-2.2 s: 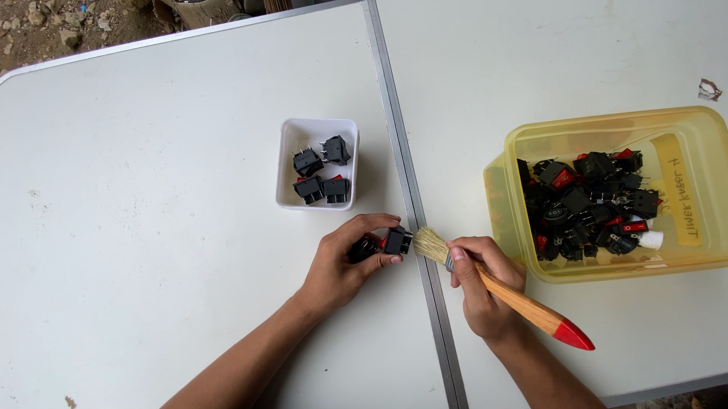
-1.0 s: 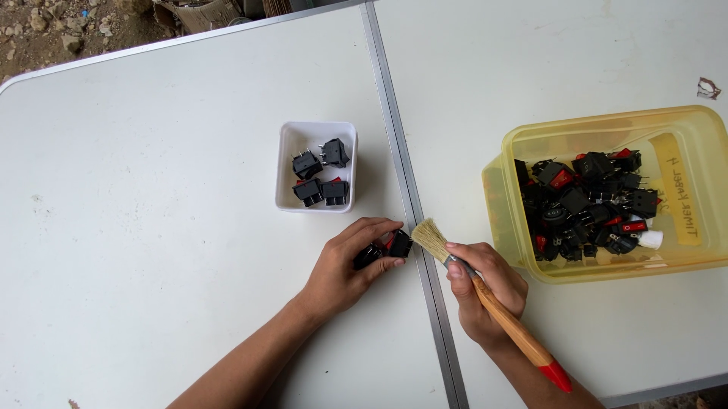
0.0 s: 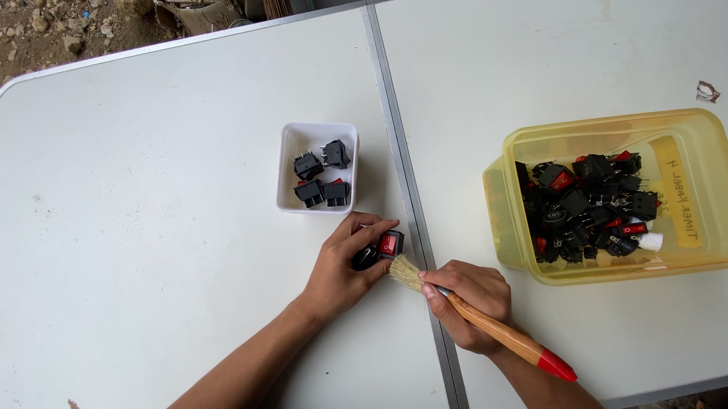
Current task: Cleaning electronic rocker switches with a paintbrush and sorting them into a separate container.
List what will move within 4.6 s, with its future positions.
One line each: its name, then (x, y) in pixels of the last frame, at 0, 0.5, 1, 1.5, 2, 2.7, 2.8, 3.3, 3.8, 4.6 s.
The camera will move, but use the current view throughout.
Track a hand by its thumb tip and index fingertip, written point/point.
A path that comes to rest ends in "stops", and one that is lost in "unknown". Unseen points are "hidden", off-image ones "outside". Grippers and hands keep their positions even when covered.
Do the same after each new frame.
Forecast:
wooden paintbrush with red tip: (480, 318) (479, 315) (480, 311) (494, 312) (488, 312) (494, 315) (497, 316) (496, 318) (494, 314) (497, 311)
right hand: (428, 285)/(423, 277) (428, 285)/(421, 283) (436, 276)/(425, 268) (444, 273)/(432, 267) (440, 275)/(426, 268) (443, 282)/(429, 282) (448, 279)/(434, 274) (450, 280)/(433, 274) (447, 280)/(432, 281) (454, 276)/(442, 262)

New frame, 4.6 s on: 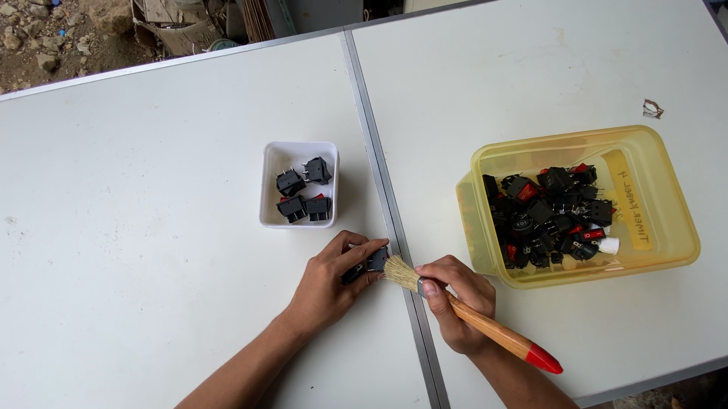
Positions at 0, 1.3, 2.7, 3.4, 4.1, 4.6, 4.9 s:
wooden paintbrush with red tip: (471, 315) (450, 311) (462, 317) (471, 291) (470, 294) (467, 296) (475, 314)
right hand: (431, 283)/(419, 270) (408, 288)/(397, 273) (424, 287)/(411, 269) (434, 261)/(413, 263) (434, 260)/(418, 259) (433, 262)/(415, 263) (438, 278)/(420, 269)

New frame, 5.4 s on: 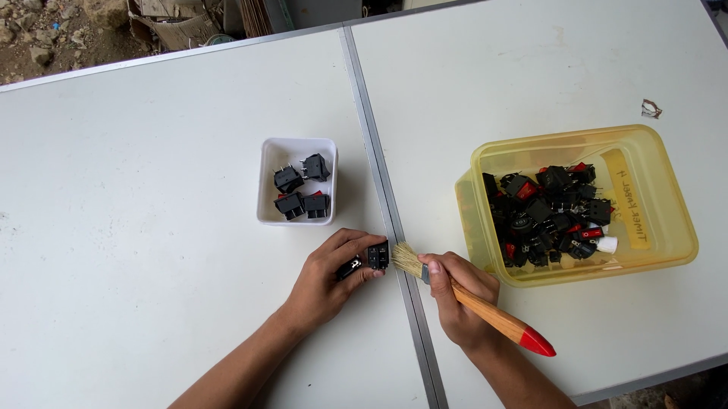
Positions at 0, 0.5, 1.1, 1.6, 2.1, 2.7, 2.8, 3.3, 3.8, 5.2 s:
wooden paintbrush with red tip: (473, 301) (462, 297) (461, 297) (466, 296) (467, 296) (467, 288) (467, 282) (470, 284) (480, 297) (469, 309)
right hand: (437, 265)/(421, 259) (424, 262)/(416, 256) (416, 272)/(413, 260) (418, 274)/(412, 265) (419, 276)/(411, 267) (424, 273)/(413, 272) (426, 266)/(417, 266) (426, 268)/(417, 266) (430, 274)/(421, 270) (422, 286)/(414, 279)

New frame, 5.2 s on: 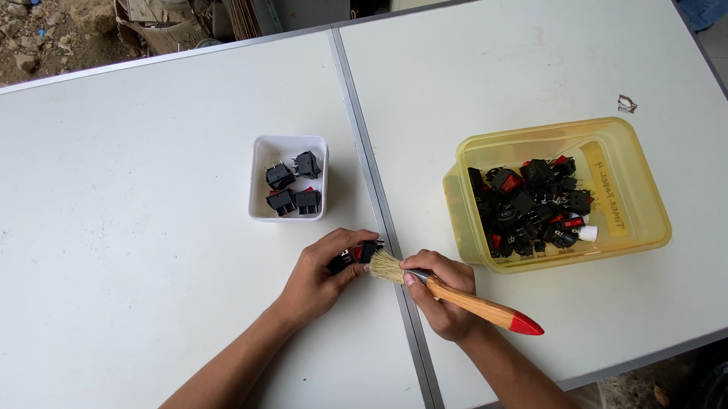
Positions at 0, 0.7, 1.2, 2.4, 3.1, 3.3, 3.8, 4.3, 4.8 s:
wooden paintbrush with red tip: (456, 297) (456, 296) (455, 291) (459, 289) (463, 286) (461, 279) (457, 280) (456, 296) (458, 293)
left hand: (366, 265)/(377, 237) (368, 264)/(374, 237) (369, 266)/(374, 239) (370, 268)/(377, 244) (370, 270)/(377, 243) (369, 271)/(374, 238) (369, 267)/(374, 239) (366, 259)/(365, 225) (364, 259)/(372, 233)
right hand: (411, 276)/(403, 269) (409, 273)/(403, 265) (412, 265)/(405, 257) (415, 263)/(409, 257) (419, 258)/(412, 256) (419, 254)/(412, 256) (416, 255)/(410, 254) (408, 273)/(401, 269) (407, 279)/(397, 278)

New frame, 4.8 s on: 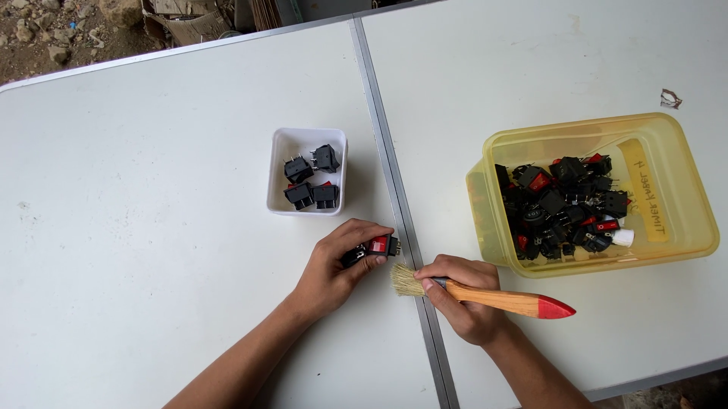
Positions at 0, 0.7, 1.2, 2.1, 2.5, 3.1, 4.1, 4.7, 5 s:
wooden paintbrush with red tip: (482, 297) (487, 297) (475, 299) (476, 306) (487, 311) (482, 304) (439, 312) stops
black rocker switch with red button: (384, 245) (384, 244) (385, 243) (385, 251) (388, 254) (381, 251) (391, 260) (392, 265) (389, 258)
left hand: (384, 257)/(392, 231) (389, 259)/(393, 233) (382, 263)/(391, 234) (382, 265)/(395, 232) (378, 267)/(398, 237) (395, 269)/(394, 233) (395, 279)/(389, 244) (398, 290)/(384, 256) (398, 282)/(386, 248)
right hand: (428, 280)/(418, 278) (434, 272)/(423, 260) (425, 271)/(415, 258) (428, 275)/(421, 260) (436, 276)/(425, 269) (435, 270)/(425, 257) (398, 276)/(400, 254) (398, 277)/(399, 263) (400, 277)/(398, 265)

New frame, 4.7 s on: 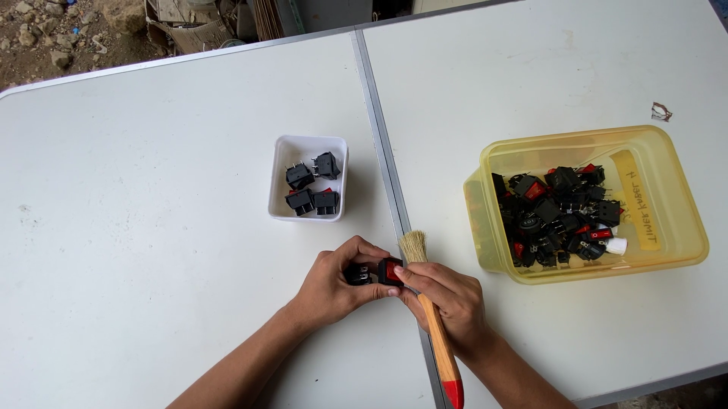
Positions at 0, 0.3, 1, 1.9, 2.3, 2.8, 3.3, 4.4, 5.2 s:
wooden paintbrush with red tip: (433, 319) (434, 319) (467, 300) (478, 282) (478, 299) (475, 299) (478, 303) (458, 333) (460, 335)
black rocker switch with red button: (390, 270) (388, 264) (371, 243) (377, 255) (381, 249) (378, 250) (379, 251) (387, 257) (382, 261)
round black switch with metal pins: (357, 274) (355, 270) (348, 264) (346, 264) hidden hidden hidden (358, 264) (356, 265)
left hand: (396, 295)/(383, 261) (397, 287)/(385, 253) (370, 262)/(383, 227) (369, 262)/(380, 250) (373, 254)/(385, 243) (370, 254)/(382, 245) (371, 256)/(382, 247) (385, 259)/(395, 258) (384, 259)/(386, 263)
right hand: (396, 282)/(398, 268) (399, 282)/(397, 270) (408, 290)/(410, 264) (419, 274)/(413, 265) (420, 275)/(415, 257) (414, 278)/(408, 263) (414, 278)/(408, 263) (419, 287)/(416, 285) (421, 290)/(417, 281)

